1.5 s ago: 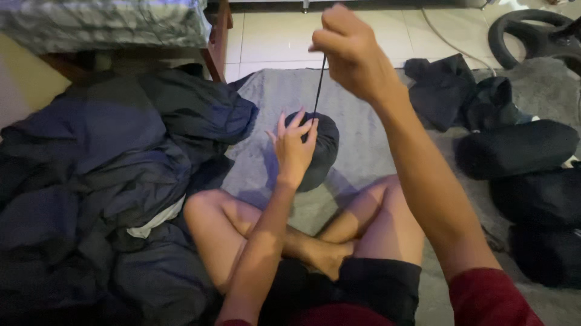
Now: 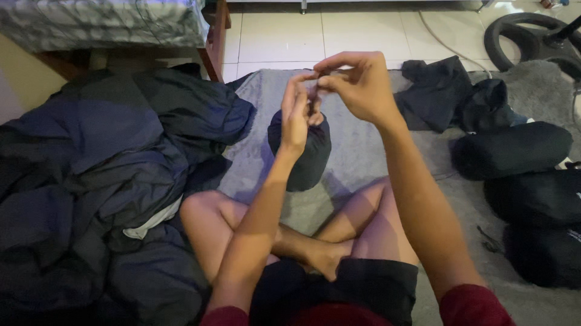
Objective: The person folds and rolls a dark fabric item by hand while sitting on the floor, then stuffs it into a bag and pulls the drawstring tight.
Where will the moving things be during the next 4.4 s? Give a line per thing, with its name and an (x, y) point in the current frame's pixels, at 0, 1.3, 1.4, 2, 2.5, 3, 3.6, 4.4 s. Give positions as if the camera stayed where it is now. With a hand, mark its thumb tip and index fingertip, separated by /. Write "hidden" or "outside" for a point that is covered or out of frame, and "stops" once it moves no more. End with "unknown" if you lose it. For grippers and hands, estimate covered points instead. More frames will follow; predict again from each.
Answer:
stuffed black drawstring bag: (304, 150) (316, 136) (315, 137) (298, 108) (298, 116) (299, 115) (298, 116) (297, 122)
left hand: (305, 89)/(314, 84) (314, 164)/(314, 163) (318, 161)/(306, 148) (305, 146)/(284, 132) (311, 155)/(309, 148) (310, 150)/(310, 142) (313, 165)/(312, 159) (309, 139)/(308, 134)
right hand: (315, 85)/(314, 77) (323, 133)/(362, 106) (317, 133)/(344, 111) (313, 147)/(321, 141) (313, 149)/(309, 147) (307, 154)/(307, 151) (317, 146)/(315, 148) (346, 115)/(340, 119)

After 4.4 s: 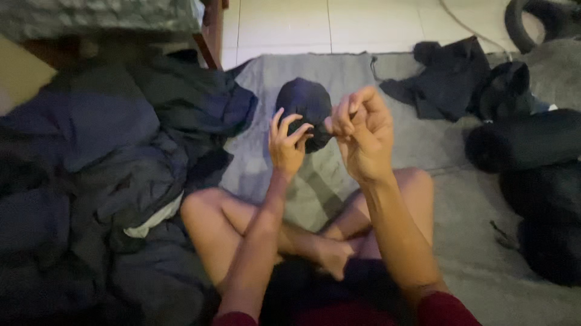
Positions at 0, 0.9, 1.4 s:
stuffed black drawstring bag: (303, 113) (300, 114) (305, 138)
left hand: (315, 130)/(315, 125) (312, 115)/(314, 108) (311, 113)/(310, 105)
right hand: (362, 109)/(354, 113) (312, 109)/(308, 114) (313, 93)/(312, 103)

